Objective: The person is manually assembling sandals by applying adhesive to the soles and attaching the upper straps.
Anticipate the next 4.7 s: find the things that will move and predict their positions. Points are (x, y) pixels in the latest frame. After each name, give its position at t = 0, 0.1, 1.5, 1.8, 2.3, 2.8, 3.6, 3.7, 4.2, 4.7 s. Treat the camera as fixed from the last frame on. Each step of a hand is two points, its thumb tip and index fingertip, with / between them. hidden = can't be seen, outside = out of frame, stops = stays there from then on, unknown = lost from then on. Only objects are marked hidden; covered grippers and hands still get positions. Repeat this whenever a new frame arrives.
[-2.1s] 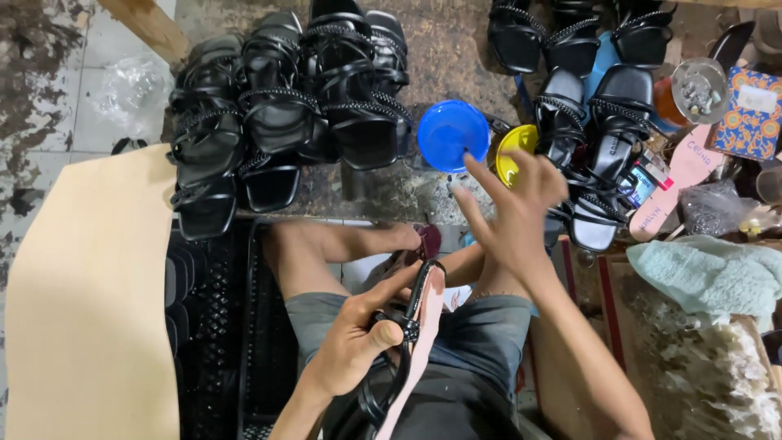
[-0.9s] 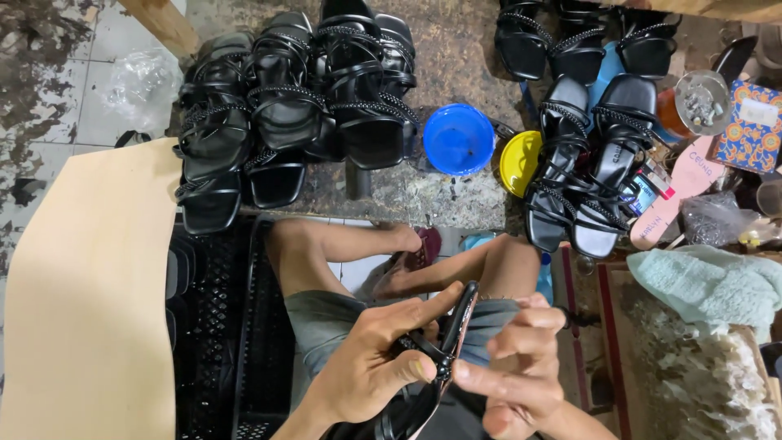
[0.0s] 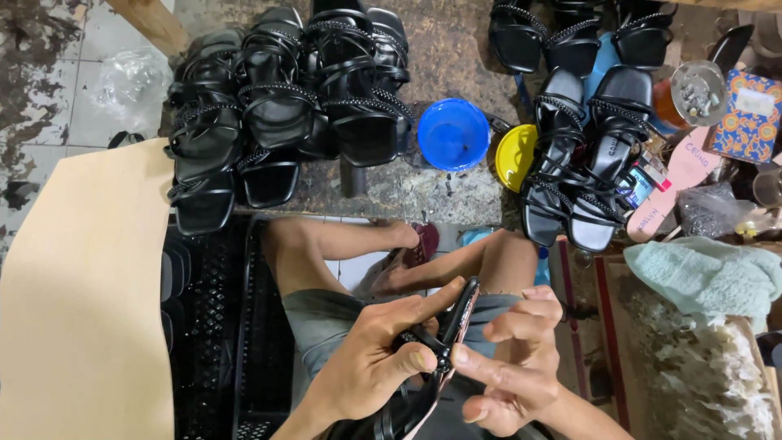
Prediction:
black strappy sandal with pink underside: (434, 375) (435, 376) (385, 316) (393, 314) (433, 334) (443, 338) (440, 334) (441, 336) (424, 323) (413, 315)
left hand: (431, 348)/(460, 280) (430, 348)/(460, 281) (349, 322)/(380, 280) (352, 327)/(390, 295) (382, 358)/(430, 326) (396, 363)/(439, 335) (384, 358)/(434, 331) (384, 354)/(437, 329) (373, 329)/(418, 301) (368, 331)/(412, 304)
right hand: (481, 403)/(454, 354) (484, 404)/(452, 356) (441, 167)/(452, 145) (480, 198)/(456, 192) (472, 366)/(456, 314) (479, 367)/(462, 325) (476, 402)/(453, 347) (475, 389)/(468, 327) (452, 377)/(447, 313) (456, 321)/(443, 283)

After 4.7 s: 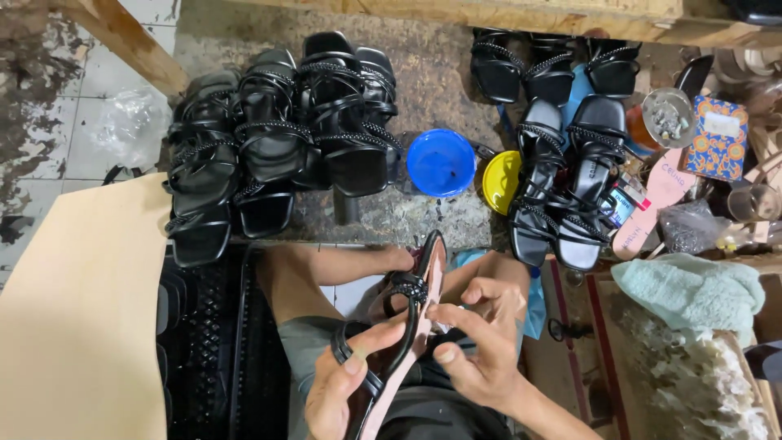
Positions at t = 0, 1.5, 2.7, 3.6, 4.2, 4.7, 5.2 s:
black strappy sandal with pink underside: (402, 342) (387, 331) (386, 326) (427, 356) (426, 353) (425, 350) (396, 327)
left hand: (359, 361)/(401, 332) (356, 334)/(387, 301) (360, 312)/(385, 278) (379, 368)/(416, 344) (382, 364)/(420, 339) (387, 368)/(430, 336) (370, 334)/(394, 295)
right hand: (444, 347)/(431, 309) (439, 330)/(409, 300) (424, 205)/(440, 171) (464, 401)/(451, 326) outside/(422, 393) outside/(430, 388) (452, 229)/(459, 206)

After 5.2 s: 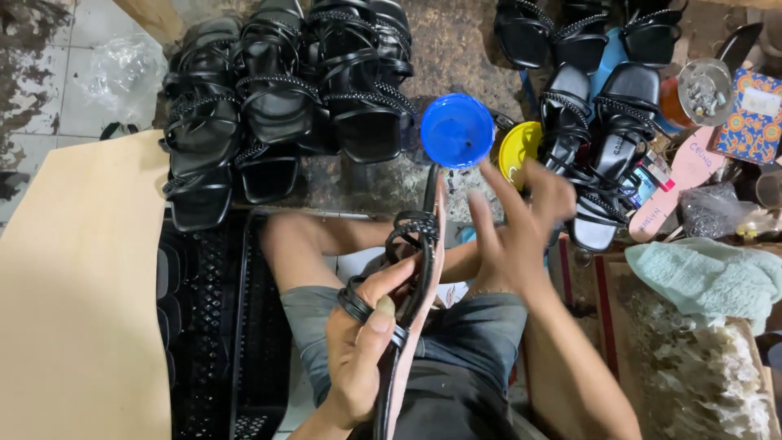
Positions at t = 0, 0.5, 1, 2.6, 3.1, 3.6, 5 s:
black strappy sandal with pink underside: (413, 306) (406, 295) (447, 318) (453, 318) (441, 303) (401, 278) (441, 299)
left hand: (385, 313)/(411, 270) (374, 297)/(408, 266) (402, 348)/(447, 302) (414, 341)/(456, 298) (405, 319)/(443, 282) (357, 275)/(369, 220) (398, 325)/(410, 250)
right hand: (472, 203)/(482, 178) (471, 196)/(454, 194) (456, 429)/(438, 366) (532, 395)/(527, 390) (445, 412)/(425, 396) (453, 180)/(466, 151) outside/(431, 390)

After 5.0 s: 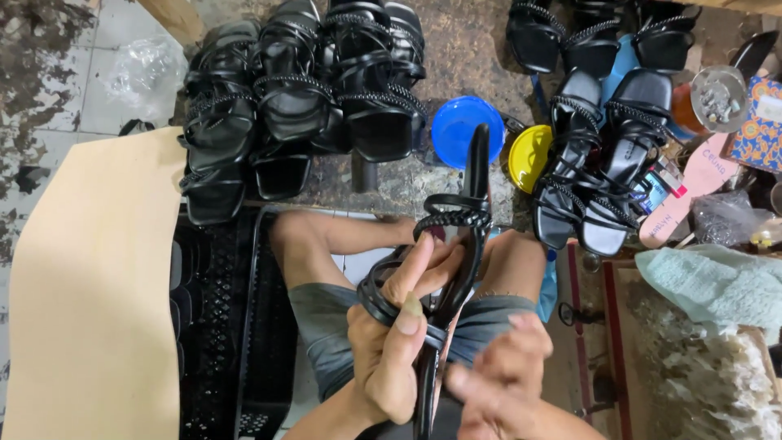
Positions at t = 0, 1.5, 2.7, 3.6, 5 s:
black strappy sandal with pink underside: (453, 288) (458, 287) (416, 249) (449, 239) (466, 276)
left hand: (412, 311)/(423, 242) (421, 305)/(433, 236) (378, 246)/(390, 203) (392, 239)/(407, 184) (413, 242)/(447, 210)
right hand: (478, 435)/(441, 380) (468, 406)/(443, 411) (486, 213)/(490, 187) (450, 400)/(411, 337) (451, 435)/(423, 372)

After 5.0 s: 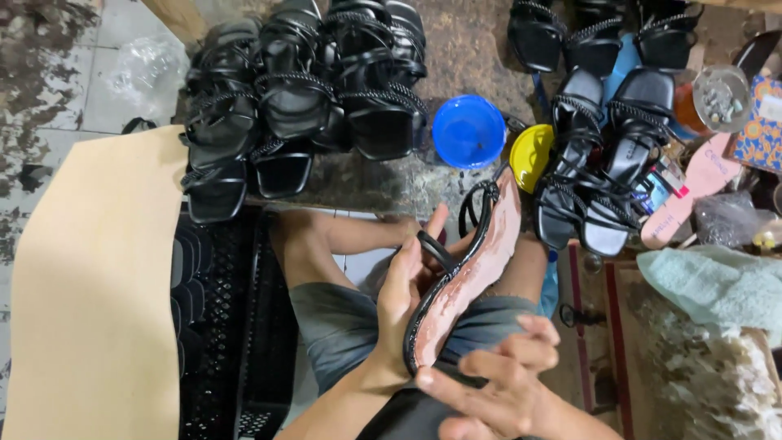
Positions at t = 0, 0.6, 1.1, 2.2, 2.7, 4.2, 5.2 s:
black strappy sandal with pink underside: (467, 274) (472, 279) (474, 283) (381, 264) (415, 276) (439, 342) (434, 337)
left hand: (414, 239)/(449, 207) (419, 237)/(460, 219) (424, 241)/(462, 223) (374, 284)/(365, 255) (421, 282)/(405, 228) (451, 352)/(454, 277) (444, 353)/(462, 266)
right hand: (451, 433)/(423, 370) (434, 418)/(421, 345) (431, 414)/(423, 330) (480, 255)/(509, 191) (469, 171)/(476, 159) (497, 356)/(483, 281) (485, 360)/(475, 283)

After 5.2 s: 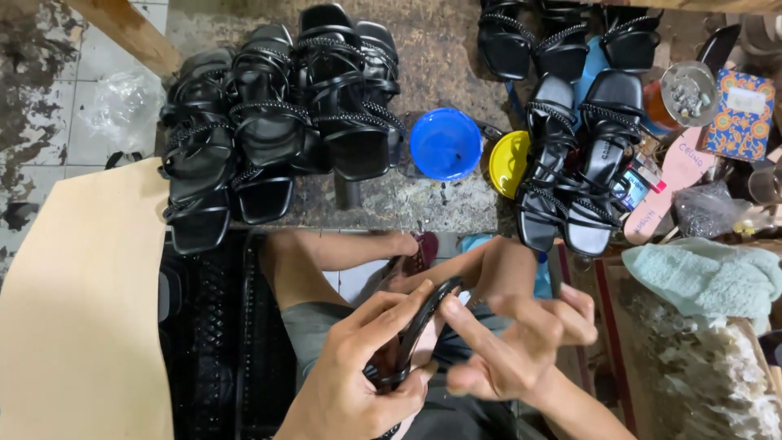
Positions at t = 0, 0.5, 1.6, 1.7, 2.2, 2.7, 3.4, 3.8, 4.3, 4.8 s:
black strappy sandal with pink underside: (412, 357) (390, 341) (399, 366) (395, 364) (394, 363) (405, 359) (424, 357) (422, 355) (427, 359) (399, 338)
left hand: (423, 372)/(435, 285) (401, 336)/(399, 261) (412, 372)/(431, 292) (408, 369)/(429, 290) (407, 362)/(425, 274) (379, 336)/(367, 361) (396, 351)/(354, 381) (394, 357)/(360, 389) (400, 360)/(358, 391) (372, 327)/(345, 358)
right hand: (459, 379)/(449, 300) (433, 179)/(446, 157) (437, 361)/(440, 299) (428, 376)/(428, 316) (423, 379)/(414, 330) (468, 285)/(486, 221) (462, 358)/(473, 281) (439, 399)/(439, 341) (451, 400)/(444, 343) (476, 233)/(492, 242)

